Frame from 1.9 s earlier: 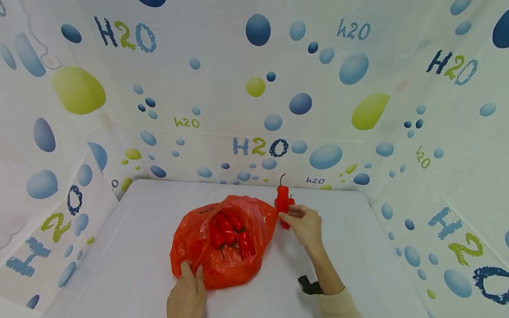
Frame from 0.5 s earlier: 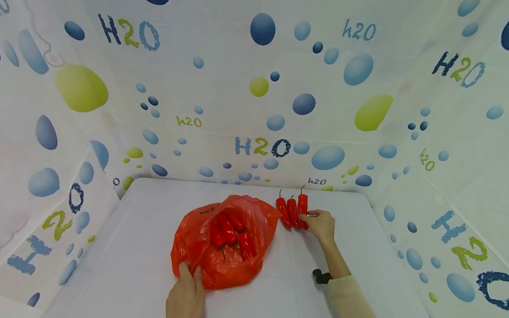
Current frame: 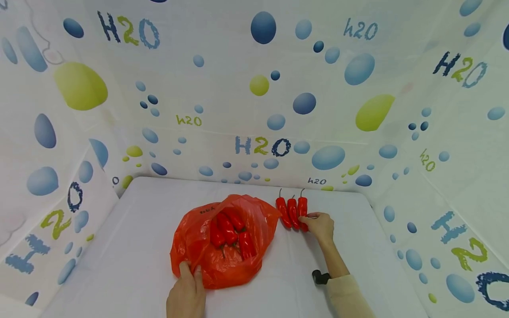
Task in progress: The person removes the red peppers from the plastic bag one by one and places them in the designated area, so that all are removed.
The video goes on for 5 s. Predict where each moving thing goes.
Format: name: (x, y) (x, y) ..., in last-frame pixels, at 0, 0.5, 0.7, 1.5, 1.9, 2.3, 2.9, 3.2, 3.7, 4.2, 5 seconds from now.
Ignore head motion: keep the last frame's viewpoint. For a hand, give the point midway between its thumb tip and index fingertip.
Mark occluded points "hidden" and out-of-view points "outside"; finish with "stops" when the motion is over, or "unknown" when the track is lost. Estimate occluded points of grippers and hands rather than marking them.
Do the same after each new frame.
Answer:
right hand: (298, 217) (298, 218) (298, 219) (303, 216) (302, 206) (297, 197) (271, 210) (253, 224) (235, 244) (236, 248) (238, 249)

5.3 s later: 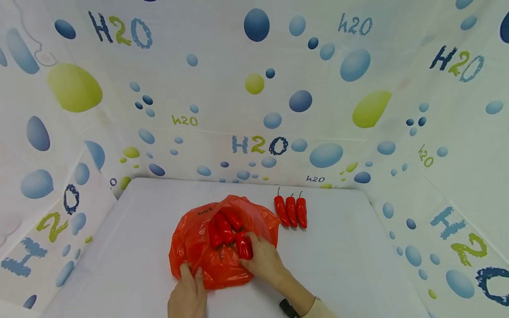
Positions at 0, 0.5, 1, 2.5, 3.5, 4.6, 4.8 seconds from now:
red pepper: (244, 246) (244, 245) (244, 243) (239, 239) (251, 222) (275, 210) (280, 207)
right hand: (235, 249) (238, 249) (239, 248) (234, 247) (247, 231) (270, 218) (276, 215)

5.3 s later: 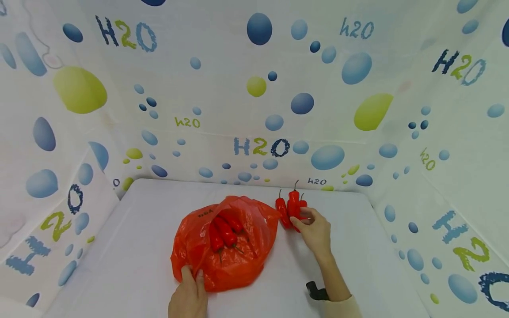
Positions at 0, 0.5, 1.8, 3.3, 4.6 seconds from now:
red pepper: (294, 207) (306, 209) (312, 213) stops
right hand: (290, 214) (301, 213) (308, 217) (305, 207) (259, 215)

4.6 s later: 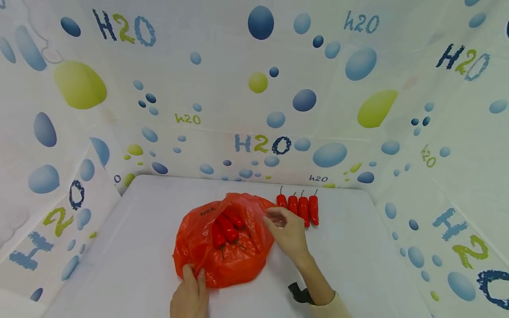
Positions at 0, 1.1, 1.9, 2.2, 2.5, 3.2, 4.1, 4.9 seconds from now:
red pepper: (227, 229) (227, 229) (227, 230) (228, 230) (227, 229) (230, 228) (237, 224) (245, 223)
right hand: (260, 215) (232, 229) (226, 236) (225, 236) (226, 237) (231, 236) (238, 232) (246, 234)

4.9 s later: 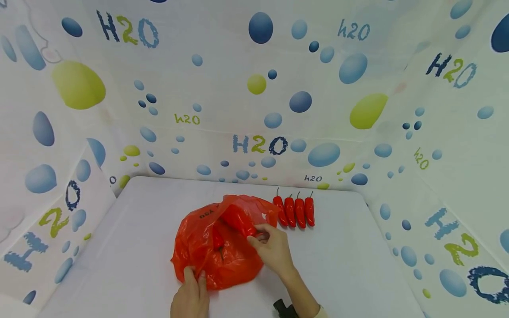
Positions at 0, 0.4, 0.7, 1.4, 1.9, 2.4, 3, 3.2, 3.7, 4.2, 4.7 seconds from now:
red pepper: (243, 222) (253, 220) (261, 219) (286, 218) (301, 223) (311, 229) (315, 235) (316, 237) (318, 242) stops
right hand: (244, 232) (254, 229) (261, 228) (286, 229) (298, 234) (306, 239) (312, 246) (313, 248) (316, 253) stops

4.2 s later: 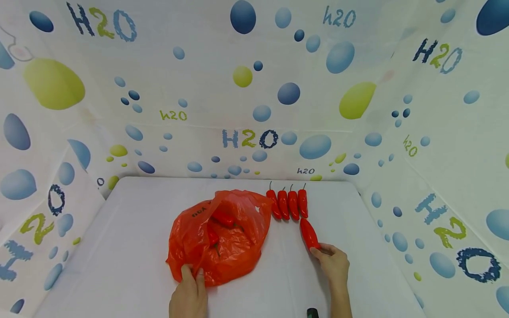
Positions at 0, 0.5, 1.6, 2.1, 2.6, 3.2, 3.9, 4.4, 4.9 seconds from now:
right hand: (310, 246) (310, 246) (312, 241) (309, 226) (297, 212) (272, 209) (240, 217) (227, 223) (218, 225)

